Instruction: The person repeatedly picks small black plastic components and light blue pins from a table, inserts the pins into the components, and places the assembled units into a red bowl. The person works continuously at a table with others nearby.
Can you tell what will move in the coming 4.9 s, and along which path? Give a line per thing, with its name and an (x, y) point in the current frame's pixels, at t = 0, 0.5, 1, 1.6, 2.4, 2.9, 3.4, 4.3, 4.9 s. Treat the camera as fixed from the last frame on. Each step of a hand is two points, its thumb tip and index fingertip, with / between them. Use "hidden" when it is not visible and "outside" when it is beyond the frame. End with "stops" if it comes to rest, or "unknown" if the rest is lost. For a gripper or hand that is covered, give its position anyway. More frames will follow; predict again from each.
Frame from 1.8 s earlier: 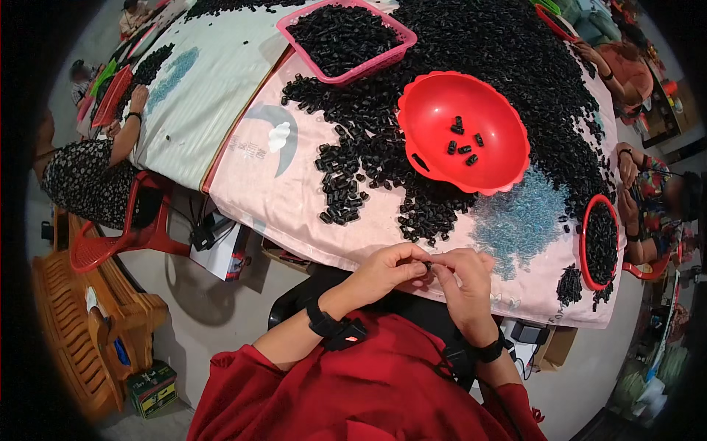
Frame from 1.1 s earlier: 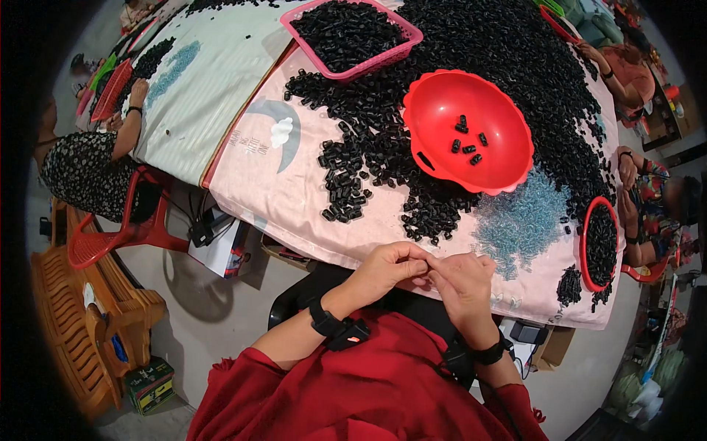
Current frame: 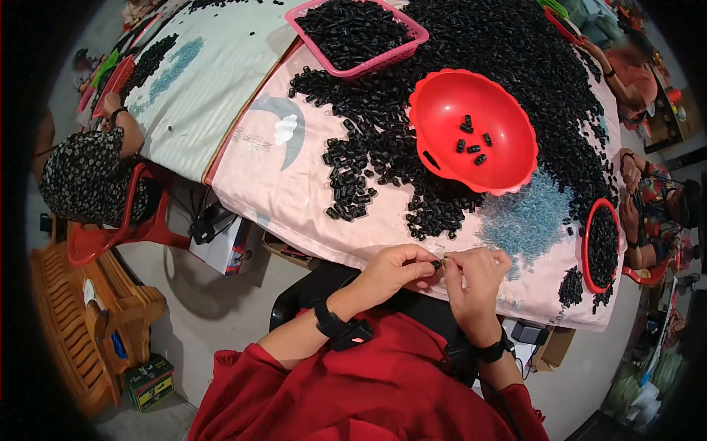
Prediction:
left hand: (429, 265)/(436, 264) (431, 266)/(438, 266) (433, 265)/(439, 270) (435, 265)/(439, 272) (432, 266)/(435, 277) (427, 258)/(444, 262) (410, 246)/(427, 254) (347, 195)/(343, 195) (377, 199)/(370, 194)
right hand: (447, 264)/(450, 260) (439, 269)/(444, 260) (436, 283)/(446, 256) (435, 283)/(444, 262) (449, 274)/(457, 260) (473, 249)/(478, 246) (489, 242)/(488, 233) (481, 248)/(480, 239) (484, 252)/(486, 244)

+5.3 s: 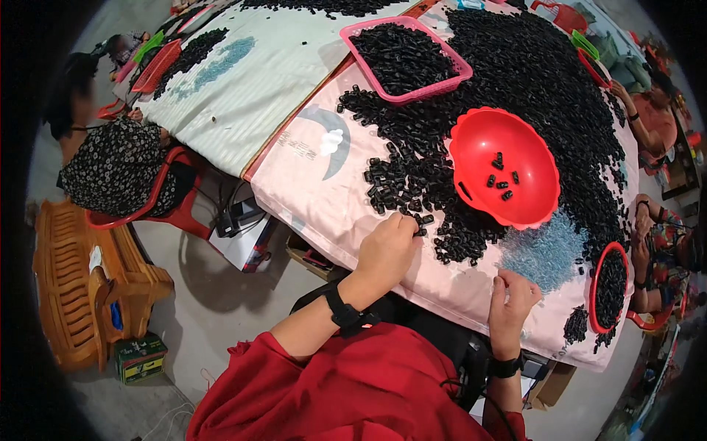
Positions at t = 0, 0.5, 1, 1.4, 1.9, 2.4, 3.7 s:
small black plastic component: (421, 232) (448, 270) (457, 279) (454, 281) (458, 285) stops
light blue pin: hidden (481, 277) (471, 280) (473, 279) (468, 286) hidden hidden
left hand: (418, 240)/(414, 230) (445, 266)/(446, 273) (455, 276)/(463, 280) (452, 281)/(459, 281) (454, 284)/(460, 282) (457, 289)/(460, 283) (456, 292)/(459, 284)
right hand: (498, 281)/(500, 275) (484, 284)/(486, 275) (474, 284)/(476, 278) (477, 285)/(479, 278) (472, 292)/(474, 286) (467, 293)/(469, 287) (465, 293)/(465, 285)

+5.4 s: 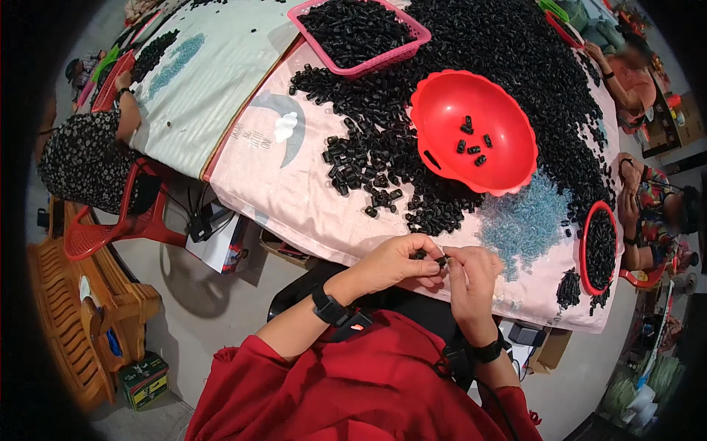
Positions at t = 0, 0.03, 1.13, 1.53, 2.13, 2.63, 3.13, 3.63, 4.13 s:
small black plastic component: (441, 261) (441, 261) (441, 265) (438, 268) (438, 270) (440, 282) (441, 278) (433, 269) (432, 268)
left hand: (435, 264)/(439, 260) (435, 264)/(439, 260) (434, 261)/(437, 270) (433, 263)/(432, 274) (437, 267)/(433, 279) (439, 272)/(431, 287) (437, 272)/(432, 287) (432, 259)/(430, 274) (426, 257)/(443, 269)
right hand: (451, 261)/(449, 250) (451, 261)/(448, 251) (434, 278)/(443, 261) (434, 278)/(447, 257) (431, 282)/(441, 272) (431, 291)/(443, 280) (432, 290)/(444, 274) (459, 271)/(470, 255) (486, 253)/(486, 246)

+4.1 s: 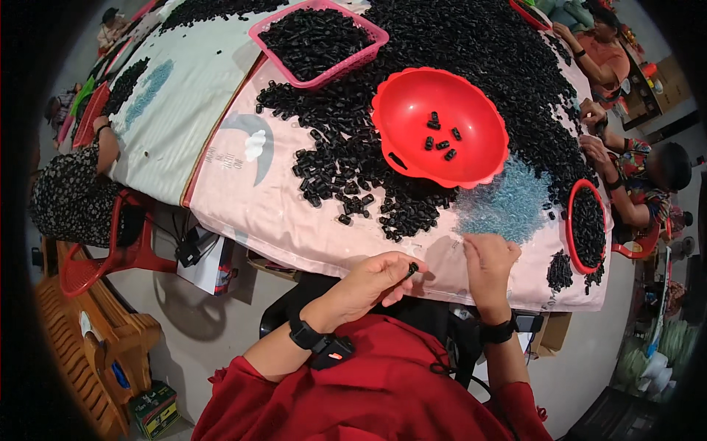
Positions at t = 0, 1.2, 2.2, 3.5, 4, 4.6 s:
small black plastic component: (412, 268) (371, 235) (447, 143) hidden hidden hidden
left hand: (404, 258)/(424, 268) (356, 221)/(382, 233) (446, 139)/(439, 132) (350, 214)/(343, 203) (354, 202)/(352, 186) (360, 212)/(355, 194)
right hand: (467, 246)/(467, 239) (420, 286)/(404, 266) (429, 263)/(423, 253) stops

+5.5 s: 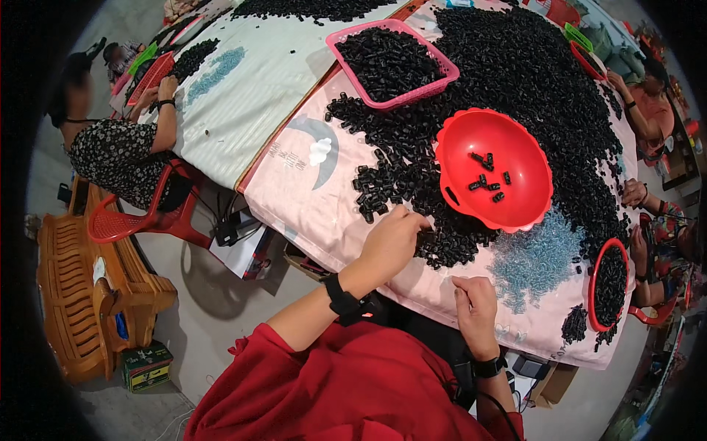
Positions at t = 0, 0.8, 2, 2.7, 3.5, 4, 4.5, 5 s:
small black plastic component: hidden hidden hidden hidden (424, 261) (426, 291) (435, 326) (429, 333)
left hand: (416, 228)/(423, 223) (412, 234)/(412, 225) (406, 256)/(406, 243) (422, 264)/(423, 239) (423, 272)/(424, 249) (427, 297)/(432, 286) (434, 334)/(443, 322) (427, 337)/(435, 329)
right hand: (458, 293)/(456, 282) (461, 292)/(457, 283) (440, 291)/(428, 267) (447, 291)/(438, 269) (456, 293)/(447, 271) (462, 298)/(458, 285) (458, 321)/(462, 312) (454, 329)/(458, 328)

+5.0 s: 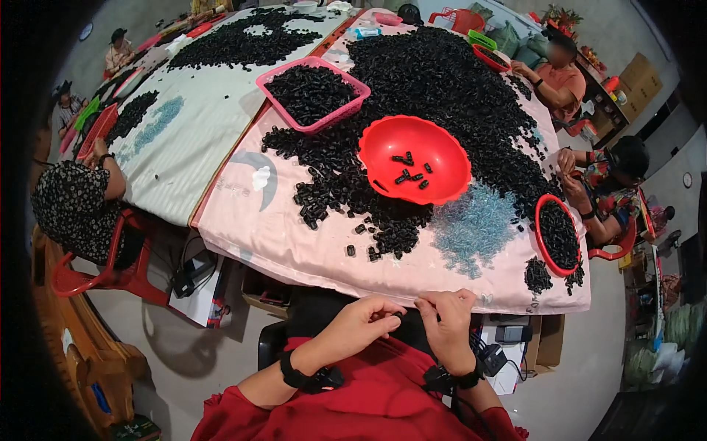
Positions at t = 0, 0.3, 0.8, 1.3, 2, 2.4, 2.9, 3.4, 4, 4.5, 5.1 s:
small black plastic component: (398, 316) (399, 315) (395, 328) (384, 366) hidden hidden hidden hidden hidden hidden hidden
left hand: (396, 319)/(402, 312) (398, 321)/(403, 314) (393, 333)/(397, 326) (380, 372)/(383, 365) (352, 315)/(350, 315) (358, 306)/(362, 306) (366, 285)/(371, 288) (374, 287)/(379, 294) (367, 289)/(374, 289) (383, 305)/(386, 304) (397, 322)/(396, 315)
right hand: (419, 303)/(422, 301) (421, 302)/(422, 297) (419, 302)/(421, 297) (430, 299)/(431, 294) (444, 298)/(445, 291) (440, 303)/(441, 297) (384, 311)/(384, 314) (378, 312)/(375, 308) (382, 304)/(378, 293) (399, 303)/(396, 292) (407, 315)/(402, 307)

